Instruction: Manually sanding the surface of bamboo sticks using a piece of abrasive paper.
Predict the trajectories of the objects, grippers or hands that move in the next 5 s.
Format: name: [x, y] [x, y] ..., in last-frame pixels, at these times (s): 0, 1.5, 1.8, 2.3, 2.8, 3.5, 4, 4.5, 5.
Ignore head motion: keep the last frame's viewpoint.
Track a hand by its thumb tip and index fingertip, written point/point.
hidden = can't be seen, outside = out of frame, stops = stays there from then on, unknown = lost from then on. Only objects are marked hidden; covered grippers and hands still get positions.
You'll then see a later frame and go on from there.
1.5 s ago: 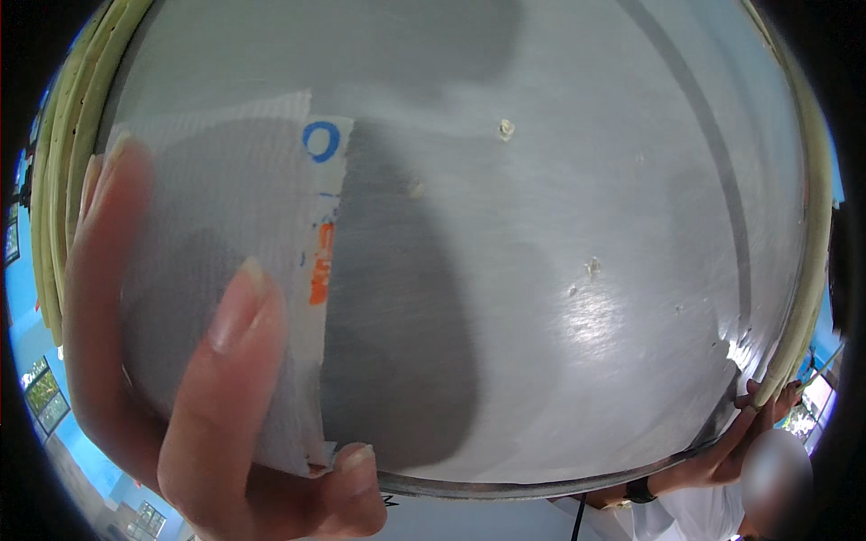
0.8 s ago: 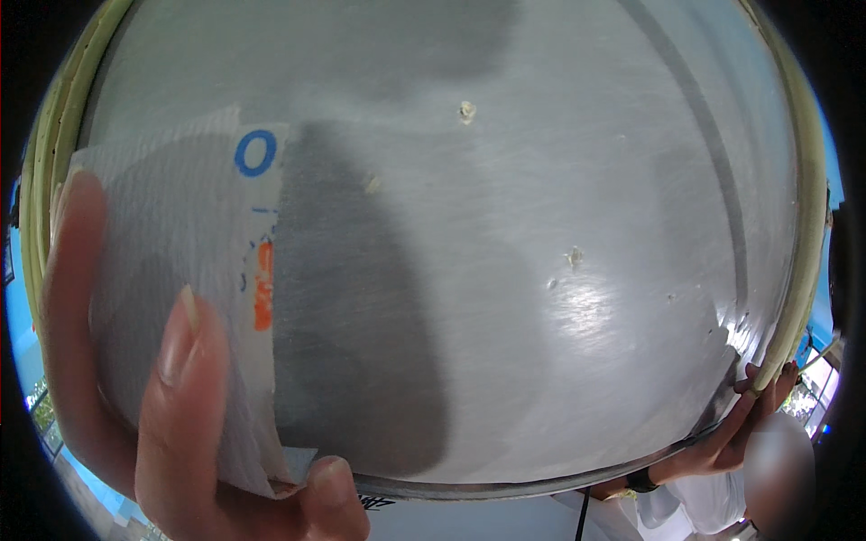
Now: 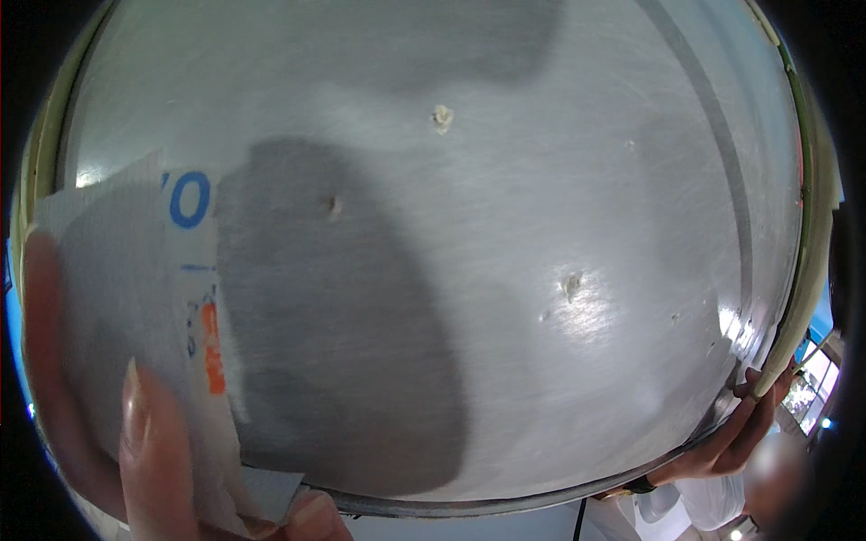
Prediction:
white folded abrasive paper: [142, 325] [313, 274] [529, 137] [332, 280] [564, 45] [524, 90] [401, 169] [515, 84] [648, 25]
pale peeled bamboo stick: hidden [621, 318] [650, 196] [600, 352] [683, 116] [686, 124] [707, 221] [700, 179] [700, 102]
left hand: [332, 482]/[171, 306] [309, 309]/[356, 186] [548, 184]/[550, 92] [332, 312]/[381, 216] [578, 70]/[578, 9] [556, 65]/[538, 8] [359, 218]/[484, 55] [416, 153]/[582, 14] [610, 58]/[679, 5]
right hand: [747, 394]/[759, 371] [684, 369]/[745, 295] [707, 297]/[760, 193] [672, 421]/[742, 337] [752, 216]/[760, 189] [722, 229]/[757, 122] [716, 346]/[775, 219] [725, 306]/[767, 178] [735, 199]/[756, 103]

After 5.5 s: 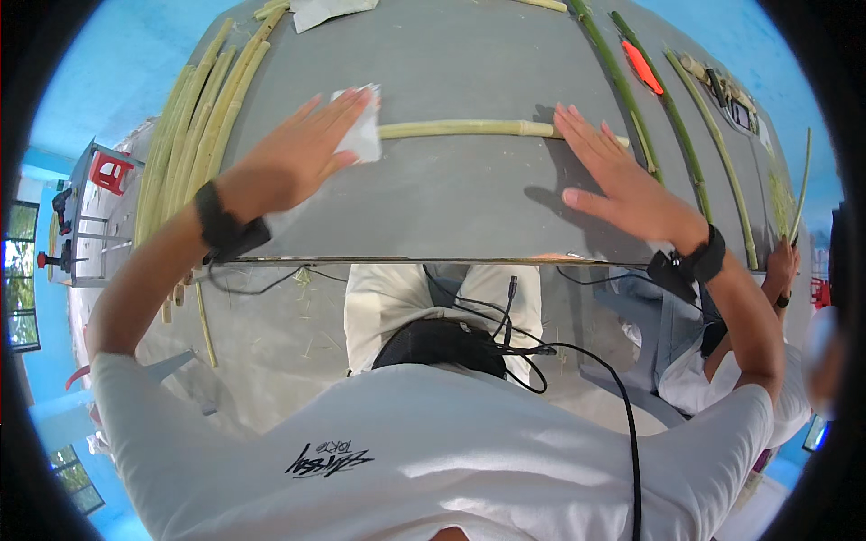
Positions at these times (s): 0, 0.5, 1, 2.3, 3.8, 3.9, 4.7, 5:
white folded abrasive paper: [357, 126] [352, 143] [374, 120] [342, 131] [446, 85] [432, 89] [347, 143] [482, 85]
pale peeled bamboo stick: [474, 127] [474, 138] [473, 126] [474, 139] [477, 99] [474, 102] [473, 153] [511, 99]
left hand: [344, 156]/[367, 98] [338, 177]/[357, 119] [361, 148]/[385, 96] [333, 162]/[352, 107] [424, 114]/[448, 69] [416, 118]/[440, 73] [347, 169]/[368, 113] [466, 113]/[487, 71]
right hand: [560, 196]/[556, 115] [574, 213]/[564, 129] [562, 196]/[558, 114] [577, 223]/[570, 133] [545, 137]/[551, 72] [547, 144]/[553, 77] [576, 230]/[579, 134] [537, 127]/[548, 61]

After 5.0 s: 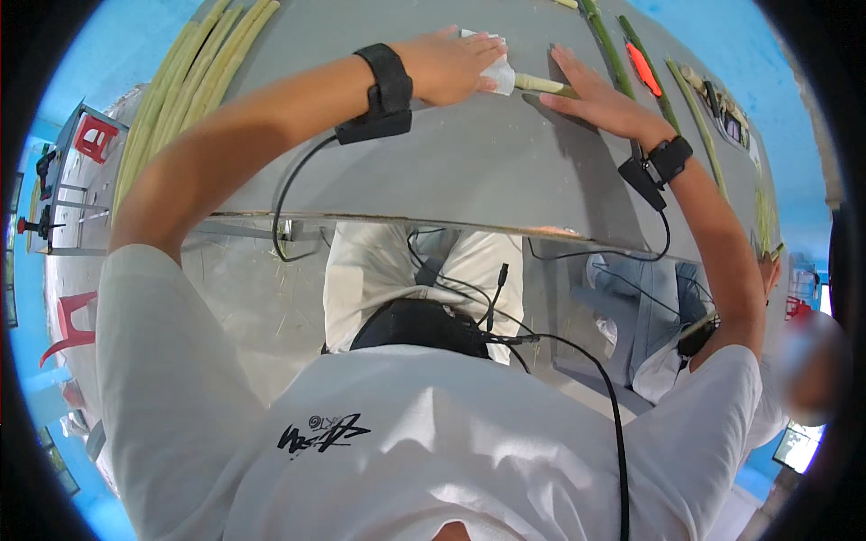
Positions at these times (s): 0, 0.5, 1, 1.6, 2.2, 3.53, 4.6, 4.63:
white folded abrasive paper: [489, 64] [440, 69] [389, 103] [410, 111] [407, 117] hidden hidden hidden
pale peeled bamboo stick: [516, 81] [486, 90] [478, 120] [491, 122] [486, 121] [569, 140] [575, 139] [576, 141]
left hand: [470, 88]/[495, 51] [430, 94]/[454, 52] [385, 131]/[414, 79] [409, 145]/[422, 87] [403, 143]/[404, 94] [388, 318]/[397, 287] [388, 371]/[445, 330] [388, 372]/[445, 333]
right hand: [539, 109]/[554, 51] [552, 144]/[566, 75] [559, 201]/[578, 112] [560, 204]/[571, 128] [569, 188]/[589, 137] [591, 171]/[600, 144] stops

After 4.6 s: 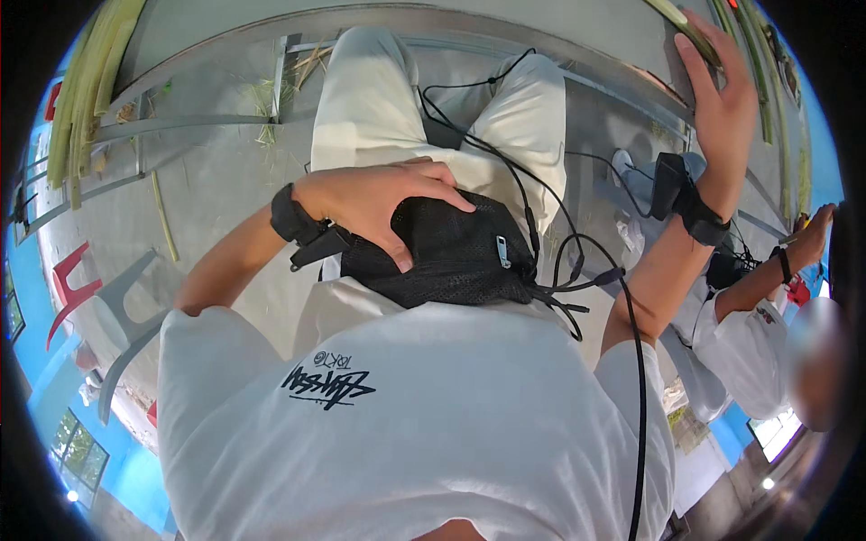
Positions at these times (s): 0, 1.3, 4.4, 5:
pale peeled bamboo stick: [659, 5] hidden hidden outside
left hand: [395, 266]/[472, 213] [436, 265]/[467, 221] [445, 265]/[477, 204] [449, 225]/[474, 189]

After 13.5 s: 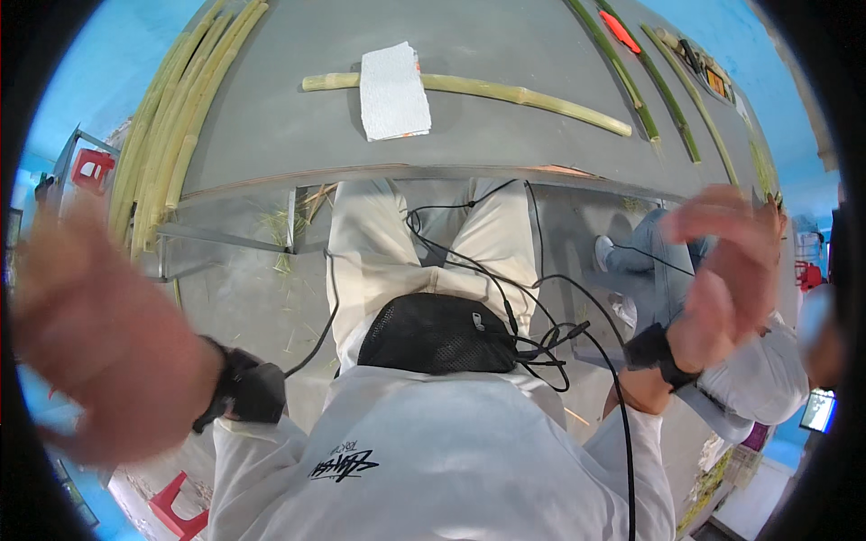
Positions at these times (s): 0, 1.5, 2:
white folded abrasive paper: [394, 92] [374, 89] [338, 111]
pale peeled bamboo stick: [474, 87] [474, 79] [456, 96]
right hand: [691, 278]/[698, 210] [552, 126]/[554, 70] [578, 188]/[572, 103]

